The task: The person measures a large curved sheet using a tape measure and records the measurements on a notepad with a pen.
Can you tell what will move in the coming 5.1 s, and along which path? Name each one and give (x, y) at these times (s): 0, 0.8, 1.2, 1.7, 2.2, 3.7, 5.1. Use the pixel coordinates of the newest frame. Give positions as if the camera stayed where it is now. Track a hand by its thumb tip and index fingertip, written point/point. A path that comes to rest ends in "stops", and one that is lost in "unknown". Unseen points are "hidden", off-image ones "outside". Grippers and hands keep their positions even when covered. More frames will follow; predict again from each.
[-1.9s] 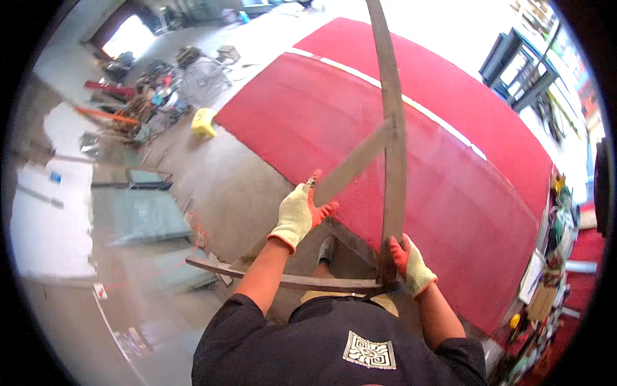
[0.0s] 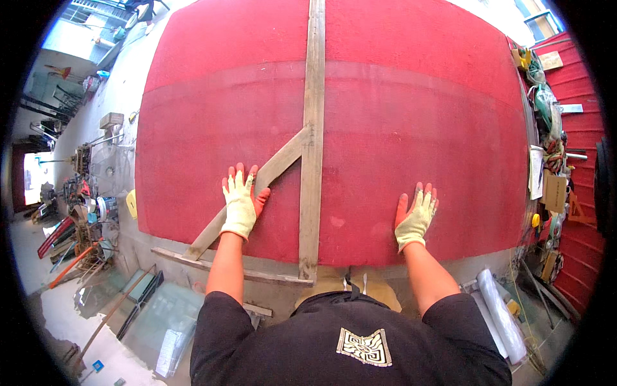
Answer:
left hand: (265, 191)/(253, 166) (287, 185)/(277, 167) (355, 210)/(346, 192) (353, 205)/(344, 188) (348, 207)/(343, 191) (338, 205)/(332, 189) (342, 210)/(329, 198)
right hand: (406, 198)/(421, 185) (412, 192)/(425, 181) (411, 191)/(425, 180) (447, 203)/(458, 191) (472, 218)/(481, 211) (469, 216)/(479, 209) (466, 221)/(476, 209)

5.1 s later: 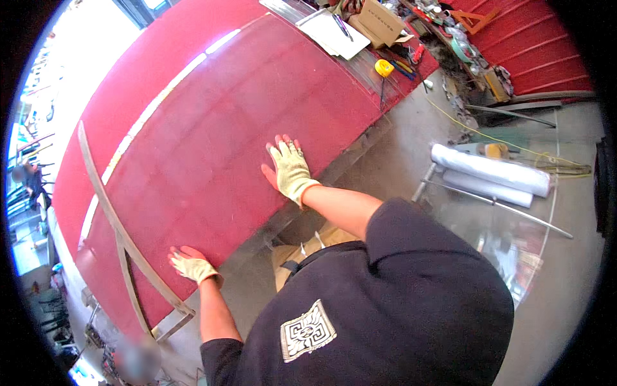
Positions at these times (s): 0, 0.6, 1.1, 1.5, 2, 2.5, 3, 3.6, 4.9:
yellow tape measure: (384, 68) (368, 65) (380, 67) (312, 165) (308, 227) (338, 227) (337, 228) (344, 197) (342, 198)
purple pen: (340, 25) (340, 25) (340, 25) (340, 25) (340, 25) (337, 25) (342, 31) (338, 68) (324, 199)
left hand: (184, 249)/(172, 248) (275, 264)/(269, 262) (290, 269)/(284, 266) (277, 198)/(288, 187) (282, 227)/(292, 213) (312, 230)/(319, 220) (312, 229)/(318, 218) (316, 191)/(325, 181) (319, 195)/(323, 186)
right hand: (268, 166)/(271, 145) (367, 73)/(382, 58) (367, 73)/(382, 64) (317, 181)/(300, 153) (328, 51)/(334, 46) (335, 42)/(343, 38) (341, 46)/(345, 46) (345, 80)/(343, 89) (345, 51)/(350, 38)

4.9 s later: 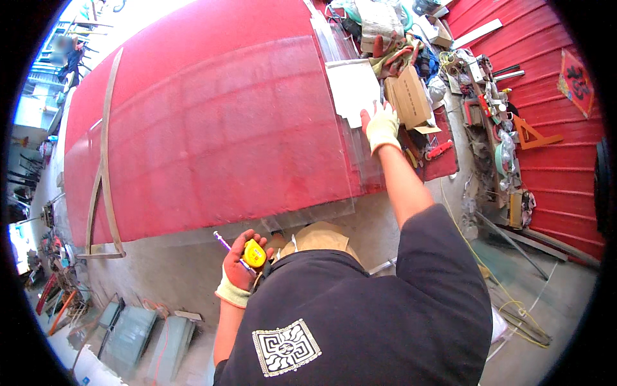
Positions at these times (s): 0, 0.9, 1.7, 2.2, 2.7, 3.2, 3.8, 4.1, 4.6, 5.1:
yellow tape measure: (254, 254) (283, 222) (281, 222) (293, 229) (348, 284) (352, 267) (316, 251) (314, 253) (314, 219) (324, 226)
purple pen: (229, 248) (247, 211) (250, 217) (237, 196) (139, 167) (191, 174) (260, 199) (270, 194) (286, 193) (302, 204)
left hand: (240, 238)/(251, 232) (267, 212)/(271, 202) (266, 220)/(272, 213) (247, 208)/(251, 199) (154, 160)/(158, 155) (200, 178)/(201, 171) (277, 203)/(288, 202) (287, 201)/(296, 204) (299, 199)/(305, 199) (311, 206)/(314, 201)
right hand: (362, 112)/(377, 101) (276, 234)/(277, 204) (271, 234)/(273, 202) (283, 235)/(289, 234) (345, 272)/(343, 276) (345, 251)/(340, 259) (308, 234)/(308, 242) (303, 231)/(304, 240) (321, 210)/(318, 218) (312, 206)/(301, 210)

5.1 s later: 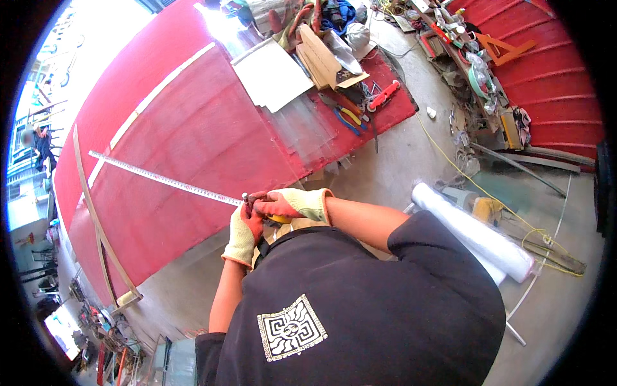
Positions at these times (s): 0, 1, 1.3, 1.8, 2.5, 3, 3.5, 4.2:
yellow tape measure: (279, 217) (247, 227) (236, 232) (246, 248) (243, 248) (243, 250) (240, 238) (248, 225)
purple pen: (247, 205) (219, 212) (206, 223) (217, 245) (213, 242) (214, 244) (210, 231) (224, 225)
white notepad: (272, 75) (272, 75) (272, 75) (269, 74) (222, 110) (223, 115) stops
left hand: (259, 202)/(263, 197) (233, 212)/(237, 203) (220, 220)/(222, 213) (228, 240)/(229, 232) (224, 238)/(227, 232) (226, 241)/(228, 234) (222, 228)/(224, 222) (231, 225)/(231, 218)
right hand: (255, 204)/(252, 210) (245, 220)/(248, 219) (244, 175)/(253, 159) (248, 91)/(262, 66) (199, 133)/(206, 121) (273, 99)/(294, 80) (273, 115)/(285, 96) (286, 89)/(297, 72)

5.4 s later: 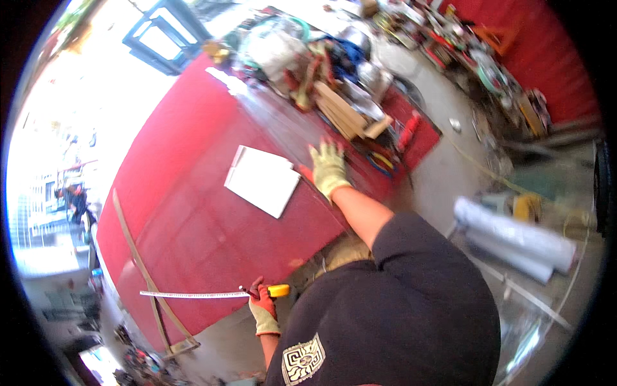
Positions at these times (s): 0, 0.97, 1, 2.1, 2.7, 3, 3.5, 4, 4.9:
yellow tape measure: (279, 290) (280, 291) (279, 291) (282, 302) (254, 262) (248, 233) (255, 224) stops
purple pen: (249, 292) (248, 287) (248, 287) (253, 300) (224, 257) (221, 229) (233, 222) (243, 228) (238, 230)
folded printed paper bundle: (277, 53) (277, 53) (277, 53) (277, 53) (277, 53) (277, 53) (273, 56) (314, 40) (342, 21)
left hand: (261, 285)/(260, 279) (265, 284)/(264, 277) (266, 284)/(264, 277) (268, 295)/(268, 289) (238, 255)/(239, 248) (231, 226)/(232, 219) (236, 220)/(237, 214) (242, 226)/(238, 217) (238, 227)/(234, 219)
right hand: (302, 167)/(312, 143) (355, 144)/(361, 147) (360, 140)/(365, 145) (358, 112)/(357, 123) (379, 110)/(373, 111) (373, 142)/(370, 151) (275, 106)/(279, 78) (303, 29)/(312, 24) (346, 34)/(349, 34)

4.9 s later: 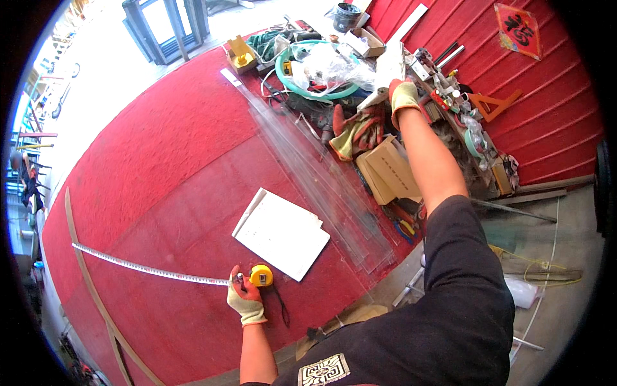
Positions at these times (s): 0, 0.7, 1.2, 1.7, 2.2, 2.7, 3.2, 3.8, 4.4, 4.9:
yellow tape measure: (261, 276) (264, 276) (265, 275) (263, 277) (266, 274) (262, 276) (263, 274) (263, 276) (259, 275) (246, 266)
purple pen: (242, 283) (245, 282) (246, 283) (244, 284) (247, 279) (242, 282) (243, 280) (246, 282) (238, 281) (221, 268)
folded printed paper bundle: (389, 69) (362, 53) (356, 71) (372, 83) (389, 77) (346, 74) (348, 73) (351, 80) stops
left hand: (242, 279)/(237, 269) (244, 280)/(239, 268) (243, 280)/(239, 269) (242, 281)/(237, 270) (246, 276)/(241, 265) (242, 280)/(237, 268) (244, 276)/(239, 266) (244, 279)/(238, 268) (238, 278)/(234, 267) (226, 268)/(221, 259)
right hand: (391, 86)/(391, 85) (360, 74)/(372, 62) (322, 80)/(344, 60) (371, 66)/(370, 64) (388, 66)/(386, 61) (324, 85)/(327, 79) (320, 85)/(327, 74) (301, 76)/(308, 70) (316, 251)/(314, 239) (389, 315)/(390, 307)

